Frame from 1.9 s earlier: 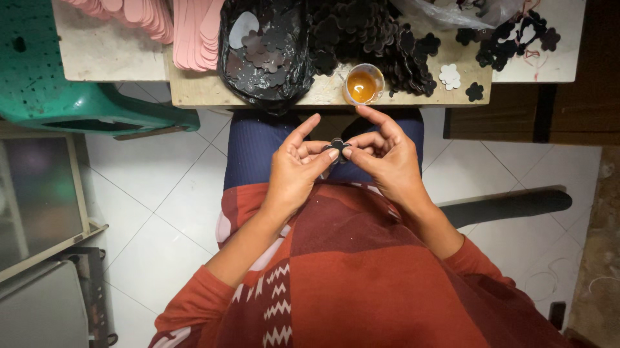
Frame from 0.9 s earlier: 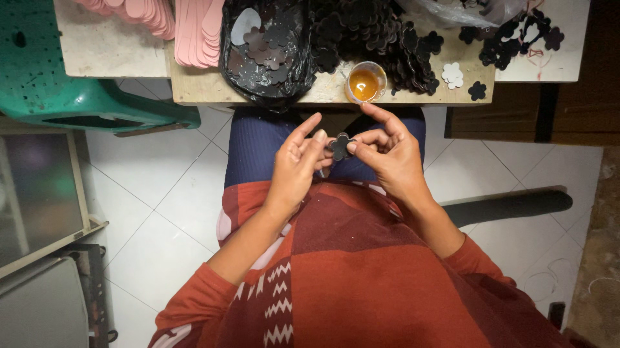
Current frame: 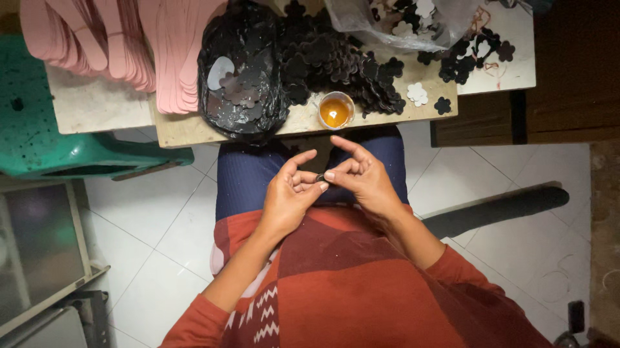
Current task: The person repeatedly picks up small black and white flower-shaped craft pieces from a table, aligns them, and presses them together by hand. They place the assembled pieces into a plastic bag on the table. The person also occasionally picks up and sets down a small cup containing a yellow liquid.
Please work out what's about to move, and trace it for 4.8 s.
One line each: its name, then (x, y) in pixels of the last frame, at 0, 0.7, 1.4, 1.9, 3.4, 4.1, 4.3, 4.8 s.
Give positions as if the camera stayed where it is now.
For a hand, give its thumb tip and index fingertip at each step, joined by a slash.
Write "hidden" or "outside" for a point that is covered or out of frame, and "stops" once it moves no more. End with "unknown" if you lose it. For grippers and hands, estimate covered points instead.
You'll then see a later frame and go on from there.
black layered flower piece: (322, 179) (326, 174) (389, 74) hidden hidden hidden hidden hidden
black flower cutout with white back: hidden hidden hidden (473, 72) (315, 173) (323, 174) (322, 178) (325, 173)
left hand: (325, 184)/(312, 152) (323, 178)/(314, 153) (305, 176)/(299, 155) (311, 178)/(307, 159) (306, 169)/(301, 144) (314, 164)/(313, 158) (289, 151)/(280, 135) (322, 175)/(313, 152)
right hand: (331, 174)/(335, 141) (341, 171)/(356, 133) (378, 81)/(410, 54) (461, 64)/(518, 25) (334, 184)/(353, 145) (329, 181)/(341, 139) (333, 179)/(343, 139) (335, 180)/(345, 140)

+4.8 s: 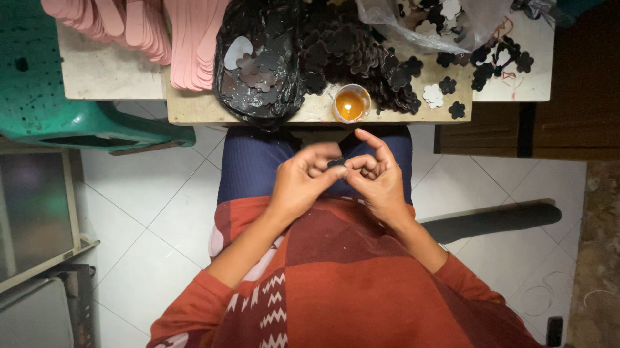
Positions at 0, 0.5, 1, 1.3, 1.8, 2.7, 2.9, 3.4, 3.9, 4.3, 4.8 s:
black flower cutout with white back: (337, 164) (334, 163) (322, 163) (322, 157) (328, 159) (321, 157) (321, 158) (334, 172) (342, 155) (345, 157) (339, 152)
dark brown flower cutout: hidden hidden hidden hidden hidden hidden hidden hidden hidden (249, 62) (256, 76)
left hand: (334, 166)/(328, 143) (332, 161)/(332, 161) (318, 157)/(324, 155) (321, 161)/(307, 128) (317, 157)/(305, 127) (308, 155)/(295, 126) (308, 155)/(296, 127) (325, 164)/(322, 135) (286, 111)/(292, 107) (257, 65)/(243, 50) (253, 72)/(257, 60)
right hand: (347, 172)/(360, 133) (353, 163)/(365, 129) (366, 157)/(358, 137) (370, 155)/(354, 145) (343, 174)/(331, 157) (375, 161)/(366, 146) (414, 139)/(442, 117) (348, 169)/(374, 134) (357, 160)/(382, 124) (358, 160)/(379, 124) (353, 155)/(373, 117)

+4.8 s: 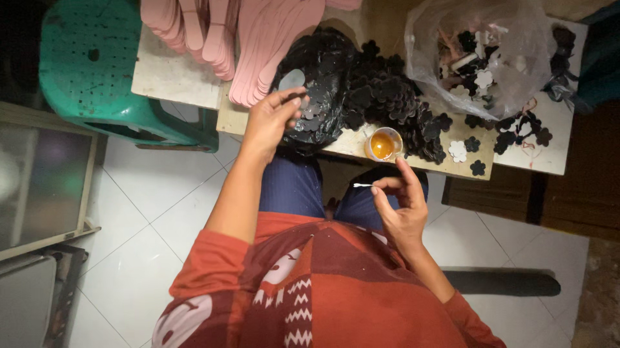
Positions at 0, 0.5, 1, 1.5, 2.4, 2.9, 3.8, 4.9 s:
black flower cutout with white back: (363, 185) (358, 195) (352, 206) (350, 202) (345, 212) (344, 210) (346, 207) (345, 201)
dark brown flower cutout: (301, 102) (341, 199) (344, 203) (344, 195) (343, 210) (343, 209) (345, 207) (344, 200)
left hand: (299, 98)/(304, 89) (340, 191)/(348, 179) (333, 185)/(348, 182) (330, 181)/(344, 174) (338, 188)/(348, 186) (340, 192)/(346, 183) (342, 205)/(342, 179) (342, 198)/(334, 170)
right hand: (375, 190)/(401, 158) (370, 201)/(384, 162) (368, 203)/(381, 166) (366, 202)/(386, 164) (360, 208)/(374, 163) (357, 205)/(374, 161) (357, 205)/(380, 160) (354, 201)/(375, 163)

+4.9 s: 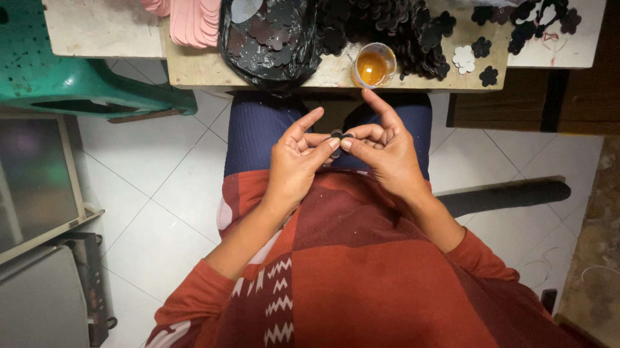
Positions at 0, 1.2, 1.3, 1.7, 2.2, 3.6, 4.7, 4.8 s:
black flower cutout with white back: (338, 144) (341, 142) (341, 142) (341, 141) (338, 140) (350, 135) hidden hidden
dark brown flower cutout: (337, 143) (339, 141) (339, 141) (339, 141) (337, 138) (349, 133) hidden hidden
left hand: (333, 141)/(321, 110) (329, 140)/(320, 111) (329, 141)/(320, 113) (329, 139)/(323, 115) (334, 144)/(323, 113) (333, 141)/(327, 114) (313, 139)/(315, 125) (312, 139)/(314, 125)
right hand: (348, 143)/(366, 94) (352, 140)/(367, 97) (351, 140)/(366, 97) (351, 140)/(366, 97) (360, 131)/(371, 95) (364, 138)/(383, 97) (498, 52)/(560, 22) (475, 53)/(539, 17)

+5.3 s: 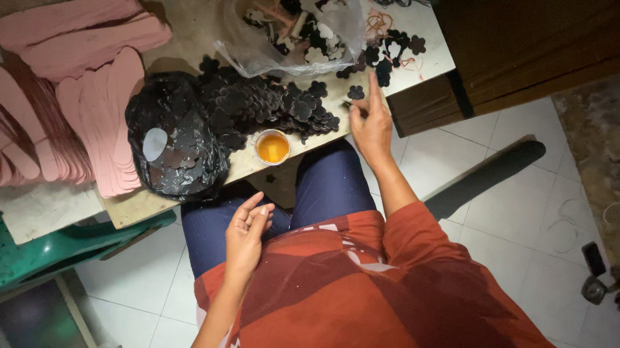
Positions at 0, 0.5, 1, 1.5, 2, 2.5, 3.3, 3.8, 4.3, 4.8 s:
black flower cutout with white back: (354, 105) (363, 107) (349, 124) (304, 208) (288, 210) (283, 205) (274, 213) (267, 212) (259, 208) (256, 207)
left hand: (263, 211)/(261, 195) (273, 206)/(271, 191) (277, 206)/(273, 189) (305, 206)/(299, 187) (284, 204)/(282, 195) (276, 207)/(267, 188) (275, 202)/(286, 195) (272, 208)/(272, 197) (261, 204)/(263, 191) (258, 204)/(259, 191)
right hand: (352, 104)/(375, 64) (359, 110)/(387, 71) (352, 125)/(358, 84) (317, 210)/(324, 185) (304, 185)/(305, 153) (295, 199)/(300, 159) (284, 213)/(282, 189) (281, 166)/(286, 141) (277, 161)/(288, 143) (278, 160)/(286, 141)

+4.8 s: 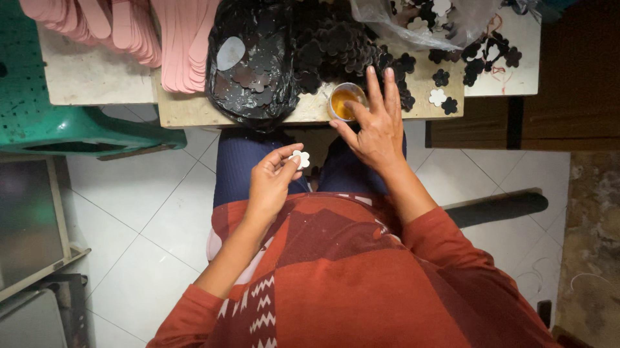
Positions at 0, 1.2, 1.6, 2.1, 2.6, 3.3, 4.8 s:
black flower cutout with white back: (300, 159) (318, 155) (317, 157) (316, 160) (323, 168) (330, 158) (344, 132)
dark brown flower cutout: hidden hidden hidden hidden hidden (244, 88) (318, 152)
left hand: (298, 158)/(301, 146) (308, 157)/(306, 133) (306, 159)/(302, 133) (304, 160)/(300, 136) (313, 166)/(310, 141) (250, 88)/(250, 87) (313, 155)/(317, 135)
right hand: (333, 123)/(347, 106) (341, 170)/(332, 159) (336, 172)/(322, 159) (345, 167)/(328, 153) (337, 169)/(349, 141) (345, 163)/(357, 131) (360, 133)/(379, 91)

